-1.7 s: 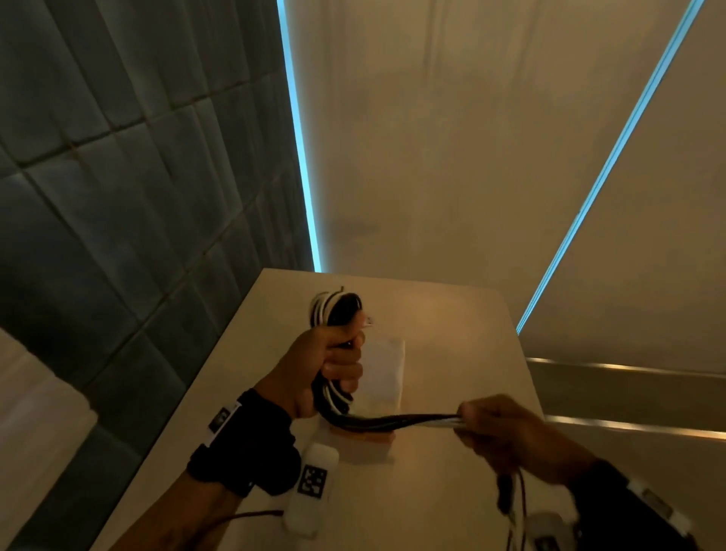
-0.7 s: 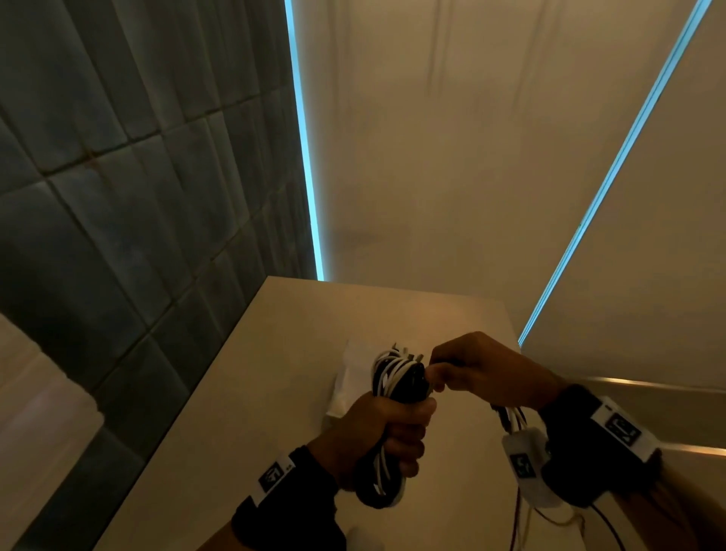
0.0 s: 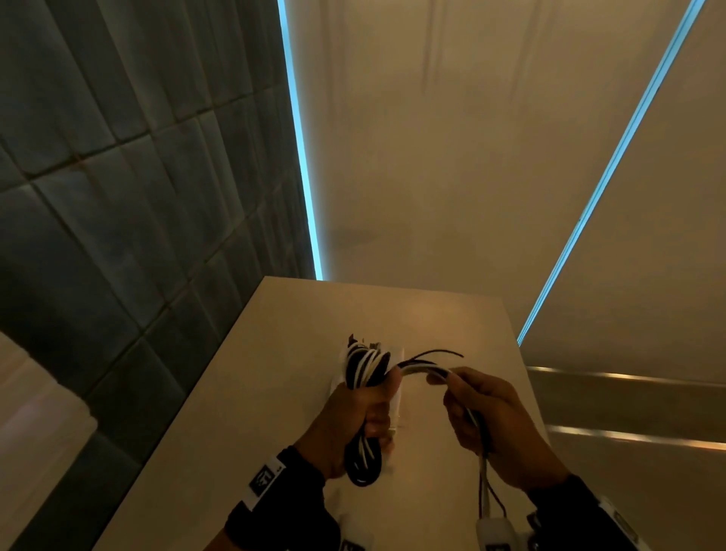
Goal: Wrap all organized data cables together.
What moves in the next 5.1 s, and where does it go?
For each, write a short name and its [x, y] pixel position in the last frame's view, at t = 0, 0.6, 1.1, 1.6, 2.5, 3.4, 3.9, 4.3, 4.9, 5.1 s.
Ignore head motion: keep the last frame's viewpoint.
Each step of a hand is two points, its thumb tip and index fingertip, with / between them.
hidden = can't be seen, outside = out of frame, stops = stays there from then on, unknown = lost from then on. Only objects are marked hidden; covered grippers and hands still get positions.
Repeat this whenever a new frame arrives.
bundle of black and white data cables: [365, 411] [363, 376] [326, 334] [340, 386] [370, 437] [353, 392] [312, 354] [351, 393] [357, 411] [345, 421]
left hand: [405, 372]/[377, 400] [393, 343]/[401, 355] [350, 316]/[338, 326] [378, 369]/[365, 377] [420, 432]/[409, 421] [379, 366]/[378, 371] [331, 328]/[320, 345] [385, 393]/[376, 392] [396, 403]/[404, 394] [392, 423]/[372, 420]
right hand: [451, 377]/[429, 384] [377, 410]/[360, 381] [392, 402]/[367, 424] [414, 413]/[434, 439] [406, 340]/[434, 395] [375, 387]/[382, 387] [370, 427]/[354, 429] [406, 401]/[432, 423] [386, 360]/[397, 358] [404, 350]/[414, 359]

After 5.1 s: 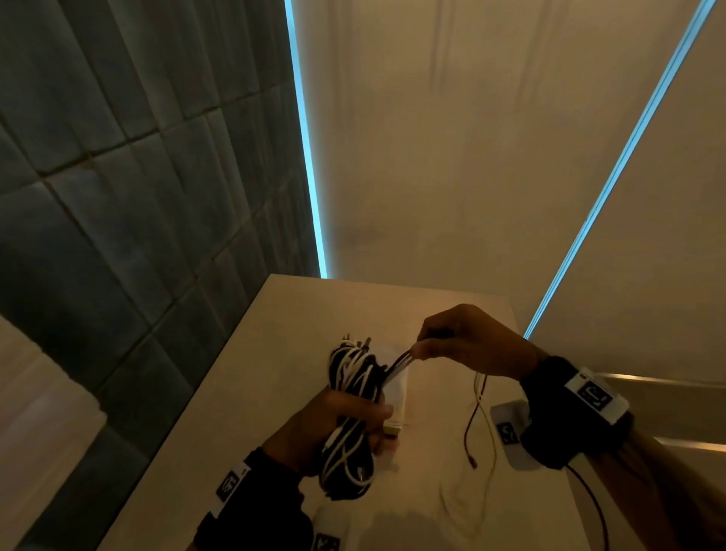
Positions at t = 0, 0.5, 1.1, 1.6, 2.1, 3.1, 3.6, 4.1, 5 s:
bundle of black and white data cables: [353, 418] [347, 410] [359, 416] [325, 372] [338, 381] [361, 411] [379, 408] [359, 401] [376, 425]
left hand: [399, 421]/[380, 417] [371, 374]/[361, 404] [372, 364]/[399, 375] [341, 346]/[331, 366] [372, 366]/[351, 365] [397, 400]/[388, 408] [392, 363]/[404, 370] [378, 376]/[375, 382] [408, 430]/[417, 400]
right hand: [411, 348]/[422, 357] [440, 380]/[435, 397] [373, 392]/[368, 405] [370, 397]/[372, 425] [392, 441]/[406, 470] [426, 365]/[416, 376] [396, 366]/[403, 382] [382, 400]/[394, 407] [399, 418]/[405, 400]

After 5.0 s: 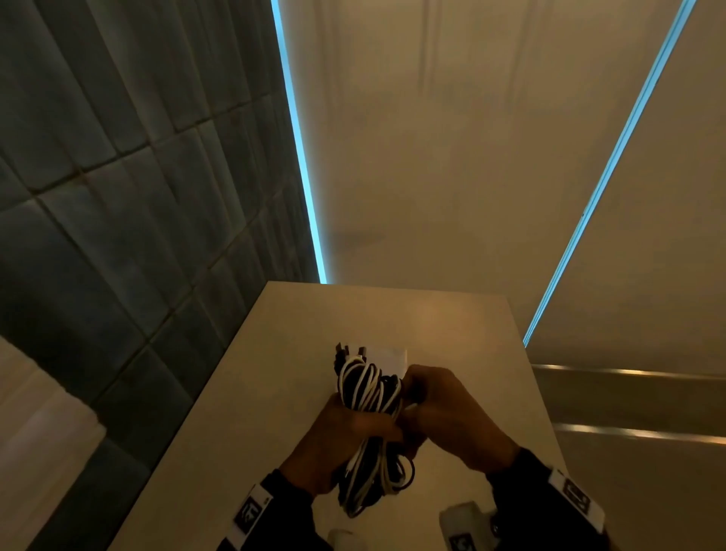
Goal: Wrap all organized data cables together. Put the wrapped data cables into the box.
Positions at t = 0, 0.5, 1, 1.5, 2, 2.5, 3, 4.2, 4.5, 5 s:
bundle of black and white data cables: [370, 429] [377, 428] [335, 455] [282, 501] [279, 515] [297, 508] [329, 530] [355, 482] [357, 466] [359, 462]
reddish-brown box drawer: hidden hidden hidden [360, 440] [357, 448] [356, 472] [362, 436] [353, 468] stops
left hand: [402, 434]/[410, 402] [408, 434]/[401, 396] [365, 491]/[372, 462] [299, 518]/[267, 500] [296, 540]/[275, 527] [305, 540]/[282, 519] [325, 531]/[325, 528] [331, 481]/[320, 466] [330, 471]/[335, 477] [332, 473]/[335, 476]
right hand: [393, 422]/[398, 403] [360, 411]/[355, 359] [316, 456]/[324, 425] [355, 450]/[354, 456] [351, 478]/[347, 478] [344, 523]/[341, 531] [289, 519]/[301, 447] [346, 503]/[348, 512] [344, 477]/[351, 476] [333, 451]/[346, 470]

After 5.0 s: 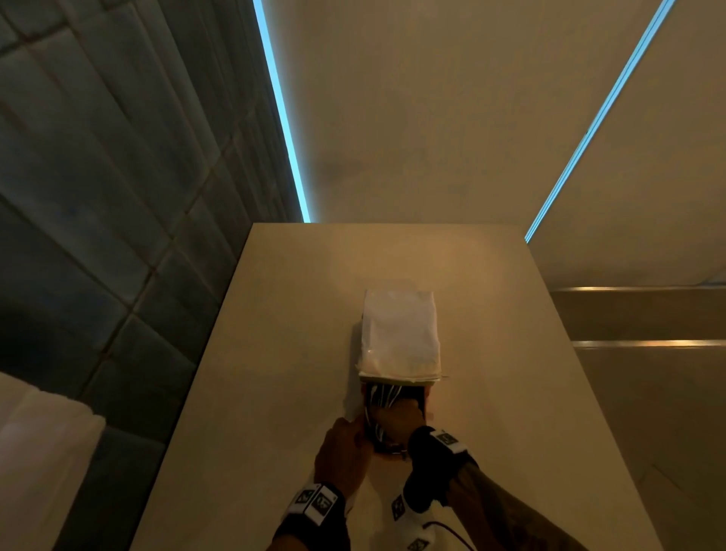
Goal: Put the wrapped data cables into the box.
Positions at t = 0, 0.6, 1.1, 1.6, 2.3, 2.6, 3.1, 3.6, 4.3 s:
left hand: [368, 427]/[369, 427] [362, 439]/[364, 438] [379, 444]/[376, 436] [402, 448]/[375, 443] [385, 438]/[376, 433] [407, 455]/[385, 438] [409, 457]/[383, 443] [407, 438]/[381, 441] [404, 435]/[383, 430]
right hand: [366, 404]/[379, 420] [426, 399]/[426, 404] [422, 434]/[433, 436] [411, 454]/[434, 438] [419, 462]/[431, 451] [420, 437]/[433, 445] [414, 447]/[432, 454] [420, 438]/[426, 451] [414, 449]/[432, 458]

